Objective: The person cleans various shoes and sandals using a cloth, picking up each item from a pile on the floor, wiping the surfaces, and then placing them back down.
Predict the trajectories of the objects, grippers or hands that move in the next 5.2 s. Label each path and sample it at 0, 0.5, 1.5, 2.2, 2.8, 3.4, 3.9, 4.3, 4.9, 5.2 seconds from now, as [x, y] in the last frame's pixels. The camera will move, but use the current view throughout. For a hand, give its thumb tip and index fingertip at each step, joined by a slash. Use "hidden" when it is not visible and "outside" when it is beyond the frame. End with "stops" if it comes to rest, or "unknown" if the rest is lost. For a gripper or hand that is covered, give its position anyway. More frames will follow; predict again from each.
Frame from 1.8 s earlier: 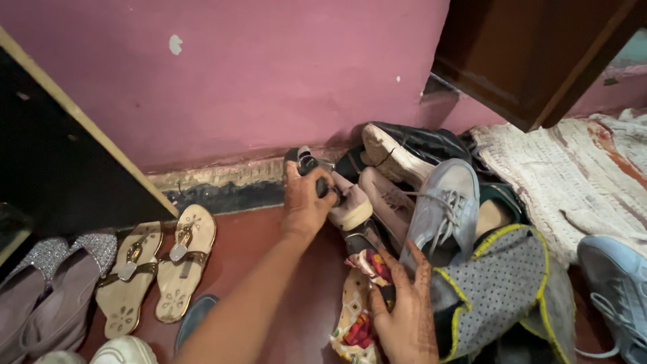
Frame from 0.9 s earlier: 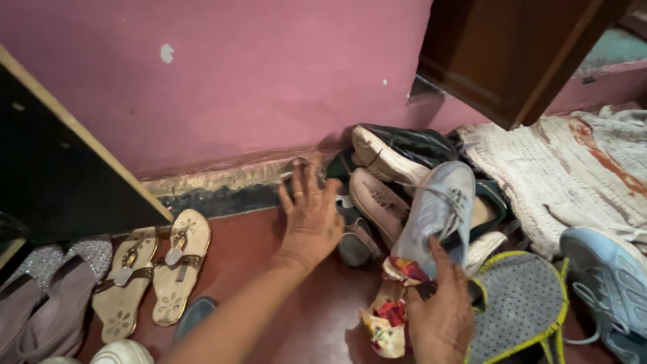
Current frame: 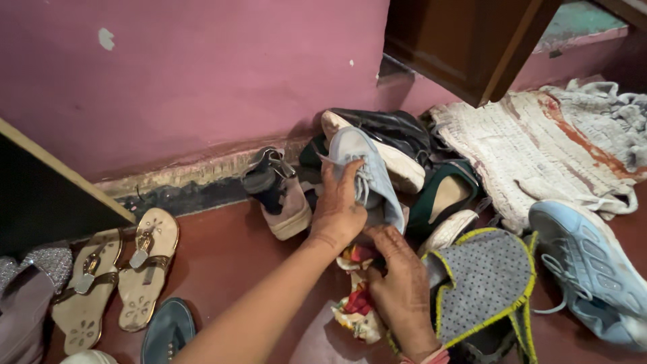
floral cleaning cloth: [357, 298] [362, 303] [412, 217] [410, 226] [427, 218] [418, 234] [438, 211] [449, 201] [453, 198] [462, 187]
pale blue canvas sneaker: [366, 180] [362, 185] [351, 208] [351, 214] stops
left hand: [353, 208]/[359, 162] [351, 211]/[359, 164] [333, 216]/[345, 170] [344, 218]/[362, 174] [400, 202]/[403, 171] [429, 193]/[433, 175] [428, 177]/[426, 174] [436, 187]/[443, 164] [433, 179]/[441, 158] [427, 167]/[430, 130]
right hand: [372, 266]/[366, 229] [365, 263]/[361, 231] [435, 194]/[447, 165] [412, 217]/[420, 195] [452, 213]/[449, 185] [430, 205]/[437, 190] [452, 191]/[458, 176] [469, 188]/[470, 170] [473, 188]/[480, 165] [487, 183]/[503, 155]

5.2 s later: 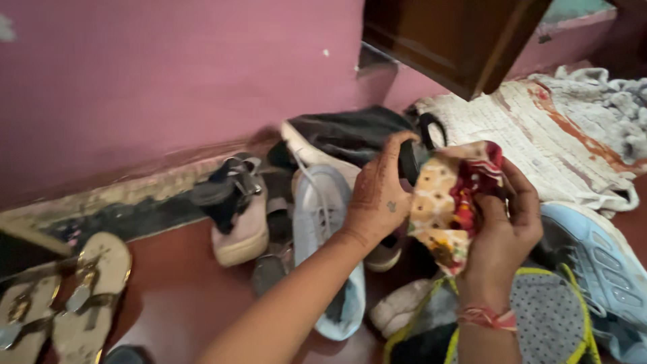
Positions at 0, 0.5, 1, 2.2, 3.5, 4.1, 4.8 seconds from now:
floral cleaning cloth: [452, 202] [336, 276] [242, 361] outside outside outside outside
black beaded thong sandal: [417, 157] [275, 203] [176, 298] outside outside stops
left hand: [409, 179]/[411, 134] [272, 242]/[228, 198] outside/[156, 357] outside outside outside outside
right hand: [483, 197]/[501, 162] [349, 210]/[340, 192] [233, 302]/[232, 274] outside outside/[198, 347] outside outside

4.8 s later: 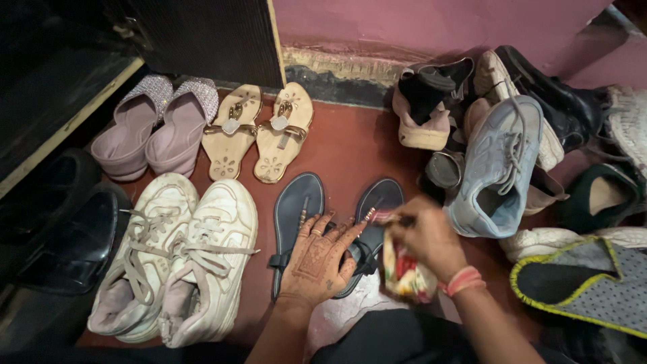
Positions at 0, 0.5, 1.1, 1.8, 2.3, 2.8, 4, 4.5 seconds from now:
floral cleaning cloth: [404, 265] [408, 273] [395, 253] [394, 255] [397, 259] [398, 261] [395, 247] [389, 259]
black beaded thong sandal: [369, 231] [370, 230] [371, 238] stops
left hand: [348, 258]/[360, 219] [356, 264]/[360, 225] [358, 265]/[366, 232] [357, 267]/[366, 233] stops
right hand: [392, 238]/[386, 226] [388, 243]/[375, 229] [395, 228]/[373, 216] [403, 220]/[383, 205] [402, 235]/[371, 220] [393, 238]/[365, 225] [406, 236]/[397, 196] [403, 256]/[408, 211]

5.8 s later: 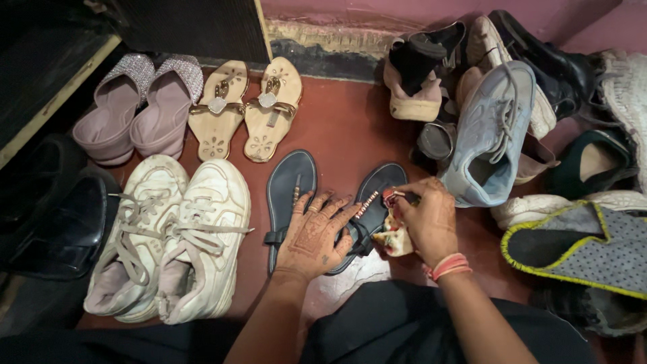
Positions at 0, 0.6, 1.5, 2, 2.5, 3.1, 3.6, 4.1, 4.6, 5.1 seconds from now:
floral cleaning cloth: [394, 229] [394, 267] [385, 263] [379, 273] [388, 275] [390, 272] [399, 237] [412, 225] [391, 246] [351, 245]
black beaded thong sandal: [368, 212] [368, 212] [368, 211] [366, 213] [367, 212] [368, 213] [363, 218] [357, 200] [353, 170] [294, 191]
left hand: [347, 234]/[356, 204] [346, 236]/[356, 204] [346, 235]/[348, 197] [342, 235]/[345, 198] [343, 234]/[344, 200] [350, 232]/[345, 201] [365, 231]/[339, 215] [356, 207]/[349, 201] [339, 203]/[347, 183] [289, 192]/[328, 192]
right hand: [398, 199]/[399, 189] [387, 220]/[391, 209] [379, 215]/[379, 202] [372, 221]/[374, 210] [375, 229]/[374, 217] [375, 236]/[373, 220] [409, 211]/[419, 193] [428, 205]/[436, 185] [404, 217]/[411, 191] [375, 251]/[363, 223]

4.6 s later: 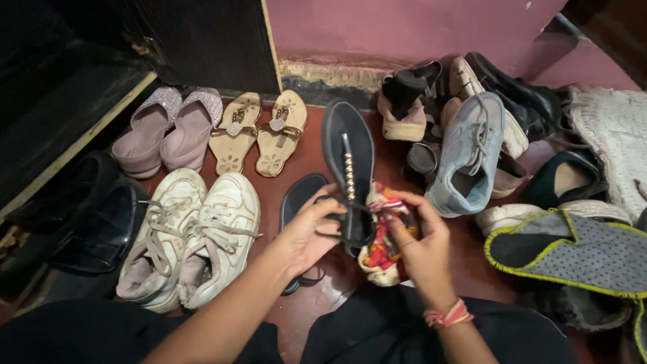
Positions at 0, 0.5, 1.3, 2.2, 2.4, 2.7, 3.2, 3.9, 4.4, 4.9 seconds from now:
floral cleaning cloth: [382, 241] [347, 234] [332, 285] [353, 272] [356, 252] [364, 247] [394, 253] [358, 283] [343, 253] [343, 242]
black beaded thong sandal: [350, 177] [300, 194] [301, 198] [293, 194] [305, 200] [301, 201] [293, 196] [302, 212] [324, 237] [329, 244]
left hand: [338, 204]/[345, 188] [297, 194]/[329, 196] [291, 199]/[336, 202] [285, 194]/[331, 195] [290, 197]/[334, 201] [285, 195]/[328, 195] [283, 192]/[298, 183] [303, 204]/[300, 184] [320, 222]/[328, 225] [302, 204]/[340, 222]
right hand: [393, 215]/[398, 194] [368, 241]/[356, 214] [319, 268]/[312, 244] [343, 264]/[327, 244] [356, 245]/[346, 220] [365, 239]/[355, 214] [405, 227]/[398, 213] [357, 272]/[334, 258] [349, 256]/[336, 234] [343, 253]/[330, 229]

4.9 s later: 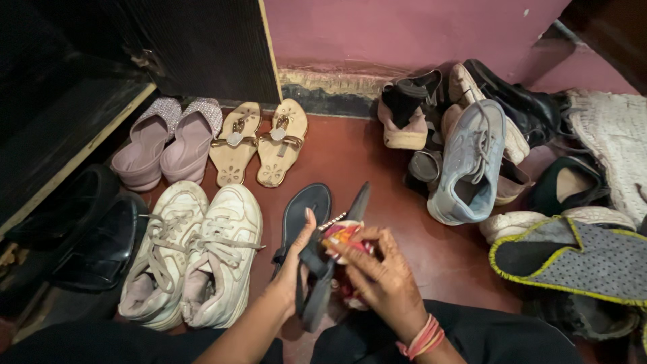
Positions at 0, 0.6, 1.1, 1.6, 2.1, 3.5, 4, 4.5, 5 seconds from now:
floral cleaning cloth: [348, 258] [363, 236] [358, 232] [340, 239] [348, 230] [379, 208] [293, 197] [317, 211] [324, 228]
black beaded thong sandal: [333, 258] [347, 266] [344, 258] [335, 255] [340, 249] [302, 203] [298, 214] [308, 224] [306, 227]
left hand: [305, 218]/[343, 235] [334, 249]/[346, 253] [323, 237]/[335, 248] [320, 238]/[336, 244] [327, 227]/[343, 232] [305, 199]/[300, 188] [256, 193]/[321, 199] [268, 194]/[330, 210] [270, 190]/[331, 212]
right hand: [347, 269]/[334, 245] [371, 249]/[369, 223] [362, 252]/[362, 226] [343, 266]/[340, 244] [352, 255]/[345, 230] [388, 216]/[401, 181] [313, 228]/[307, 192] [332, 235]/[313, 210] [335, 248]/[318, 227]

